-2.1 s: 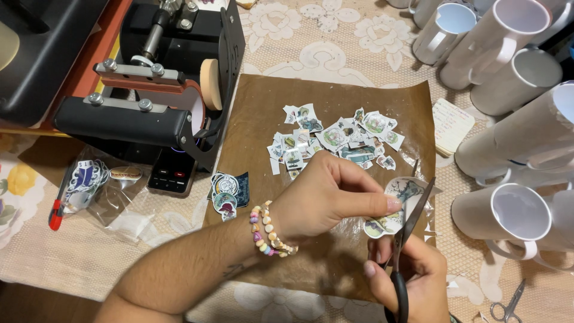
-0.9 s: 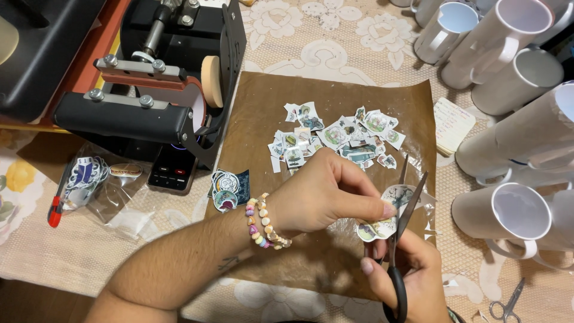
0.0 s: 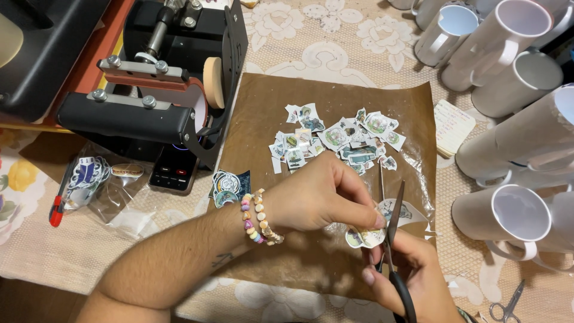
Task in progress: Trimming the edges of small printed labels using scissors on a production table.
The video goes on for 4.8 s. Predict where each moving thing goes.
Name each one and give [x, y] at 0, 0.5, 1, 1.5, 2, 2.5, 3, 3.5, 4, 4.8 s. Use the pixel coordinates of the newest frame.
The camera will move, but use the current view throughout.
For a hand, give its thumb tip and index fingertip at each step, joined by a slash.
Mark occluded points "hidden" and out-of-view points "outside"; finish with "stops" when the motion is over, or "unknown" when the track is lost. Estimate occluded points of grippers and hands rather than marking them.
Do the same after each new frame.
large black-handled scissors: [387, 246] [388, 243] [384, 235] [384, 234] [384, 232] [382, 234] [381, 229] [383, 227] [385, 230] [385, 222]
left hand: [383, 222]/[373, 227] [384, 222]/[373, 226] [376, 218]/[372, 220] [377, 216]/[368, 219] [379, 224]/[363, 222] [375, 198]/[373, 201] [374, 199]/[373, 201] [376, 203]/[372, 208] stops
right hand: [362, 267]/[379, 268] [361, 263]/[376, 265] [357, 261]/[371, 260] [358, 253]/[362, 235] [358, 251]/[365, 244] [359, 258]/[361, 252] [353, 253]/[360, 249] [354, 247]/[366, 251] [358, 249]/[373, 250] [358, 242]/[367, 241]

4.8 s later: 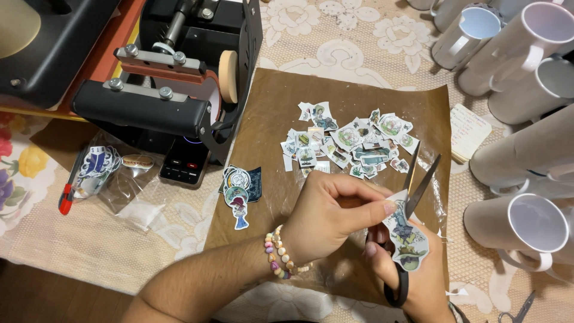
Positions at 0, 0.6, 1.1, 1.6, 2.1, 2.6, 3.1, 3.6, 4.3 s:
large black-handled scissors: [400, 226] [406, 230] [400, 239] [400, 234] [400, 231] [399, 234] [399, 245] [401, 249] [403, 248]
long blue-green illustrated sticker: [405, 234] [395, 235] [371, 225] [378, 202] [379, 204] [378, 206] [371, 210] [373, 216] [376, 220]
left hand: [392, 208]/[391, 210] [393, 208]/[393, 203] [395, 199]/[394, 193] [396, 214]/[392, 212] [392, 208]/[382, 231] [393, 211]/[379, 230] [386, 218]/[382, 215] [390, 225]/[383, 227] [392, 229]/[384, 231]
right hand: [371, 244]/[380, 244] [373, 257]/[379, 242] [369, 260]/[387, 263] [368, 247]/[382, 248] [365, 245]/[382, 249] [366, 249]/[383, 253] [368, 264]/[386, 266] [373, 268]/[390, 271] [376, 265]/[392, 269]

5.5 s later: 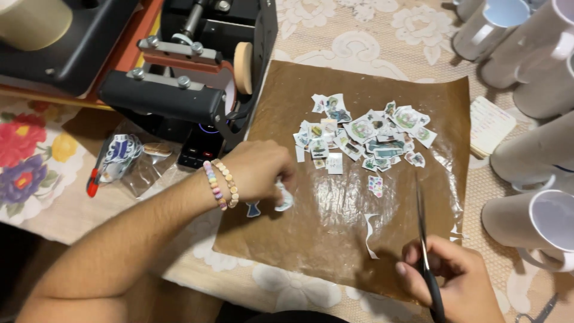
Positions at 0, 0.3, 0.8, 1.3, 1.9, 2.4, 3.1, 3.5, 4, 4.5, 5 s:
large black-handled scissors: [424, 254] [408, 222] [381, 206] [441, 237] [426, 190] [441, 192] [415, 203] [437, 198] [449, 186] [436, 176] [438, 173]
long blue-green illustrated sticker: [283, 195] [271, 196] [251, 198] stops
small pink and purple patterned sticker: [376, 185] [376, 185] [376, 185] [376, 185] [376, 185] [377, 186] [395, 195] [393, 197] [374, 173] [369, 163] [381, 159]
left hand: [279, 206]/[280, 193] [249, 182]/[254, 187] [345, 275]/[354, 242] [394, 307]/[416, 273] [371, 186]/[370, 182] [375, 198]/[375, 179] [388, 197]/[390, 185] [386, 190]/[386, 191] [372, 164]/[369, 166] [367, 154]/[368, 165] [382, 178]/[380, 167]
right hand: [397, 268]/[412, 271] [389, 243]/[391, 223] [383, 224]/[379, 218] [464, 265]/[455, 253] [398, 195]/[408, 194] [411, 195]/[423, 189] [389, 207]/[401, 200] [405, 211]/[418, 204] [402, 204]/[424, 193] [389, 195]/[412, 185] [390, 187]/[414, 182]

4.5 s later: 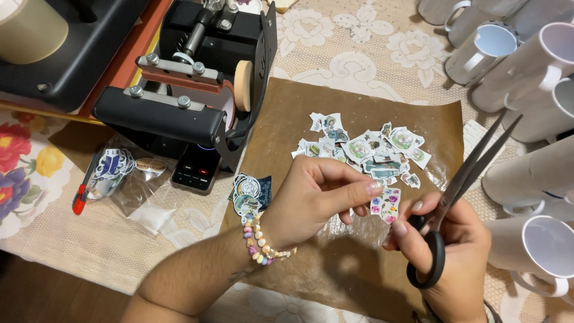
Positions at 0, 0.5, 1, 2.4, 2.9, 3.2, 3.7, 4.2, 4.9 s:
large black-handled scissors: [442, 207] [445, 205] [450, 205] [410, 220] [453, 208] [455, 208] [401, 239] stops
small pink and purple patterned sticker: [386, 203] [393, 194] [359, 203] hidden [246, 219] stops
white square label with text: hidden hidden hidden [365, 195] [394, 208] [391, 202] [401, 210] [402, 211] [404, 216]
left hand: [378, 187]/[378, 197] [391, 210]/[387, 197] [355, 202]/[351, 201] [364, 189]/[357, 191] [384, 215]/[376, 215] [389, 208]/[379, 211] [400, 213]/[389, 228] [399, 216]/[389, 230] [399, 220]/[388, 230]
right hand: [395, 224]/[418, 215] [397, 216]/[420, 213] [399, 218]/[423, 217] [379, 229]/[390, 226] [405, 218]/[429, 218] [406, 217]/[429, 215] [363, 258]/[379, 259] [362, 252]/[379, 252] [368, 254]/[381, 252]

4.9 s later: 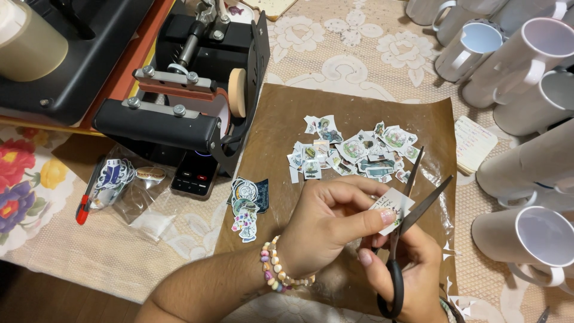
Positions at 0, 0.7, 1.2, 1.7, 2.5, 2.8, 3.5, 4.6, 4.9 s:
large black-handled scissors: [396, 233] [398, 247] [398, 245] [401, 238] [403, 237] [400, 239] [399, 238] [404, 239] [407, 240]
white square label with text: [391, 210] [387, 221] [388, 220] [390, 215] [389, 210] [388, 209] [386, 207] [391, 220] [393, 221]
left hand: [389, 215]/[379, 225] [387, 228]/[378, 226] [388, 226]/[380, 228] [392, 221]/[387, 228] [391, 210]/[387, 221] [386, 207]/[385, 209] [386, 204]/[385, 207] [395, 219]/[388, 228] [397, 222]/[391, 228]
right hand: [363, 251]/[377, 248] [373, 271]/[389, 277] [373, 270]/[390, 273] [370, 260]/[386, 261] [371, 260]/[389, 260] [370, 263]/[385, 264] [369, 262]/[384, 265] [374, 260]/[389, 261] [377, 261]/[389, 263]

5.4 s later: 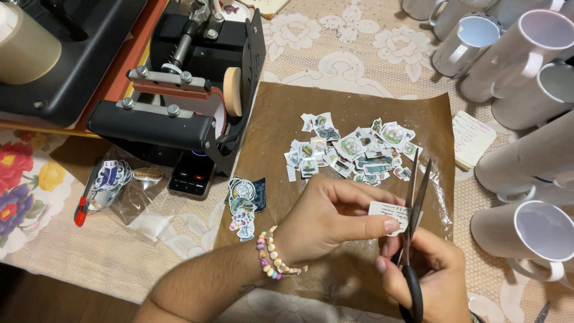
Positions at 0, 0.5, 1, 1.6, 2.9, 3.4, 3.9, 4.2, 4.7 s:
large black-handled scissors: [406, 239] [403, 240] [416, 251] [400, 229] [397, 232] [396, 232] [394, 232] [394, 233] [429, 227]
white square label with text: [391, 218] [382, 204] [380, 203] [385, 206] [379, 203] [377, 205] [376, 205] [376, 205] [381, 219]
left hand: [395, 226]/[393, 228] [385, 210]/[390, 208] [383, 209]/[376, 197] [391, 207]/[373, 228] [386, 207]/[378, 215] [386, 207]/[377, 218] [384, 207]/[375, 218] [385, 208]/[376, 219] [388, 224]/[380, 220]
right hand: [377, 258]/[390, 262] [375, 263]/[387, 263] [379, 267]/[395, 268] [366, 249]/[383, 252] [363, 253]/[383, 256] [364, 254]/[382, 255] [362, 253]/[379, 253] [363, 254]/[380, 254] [387, 246]/[407, 247]

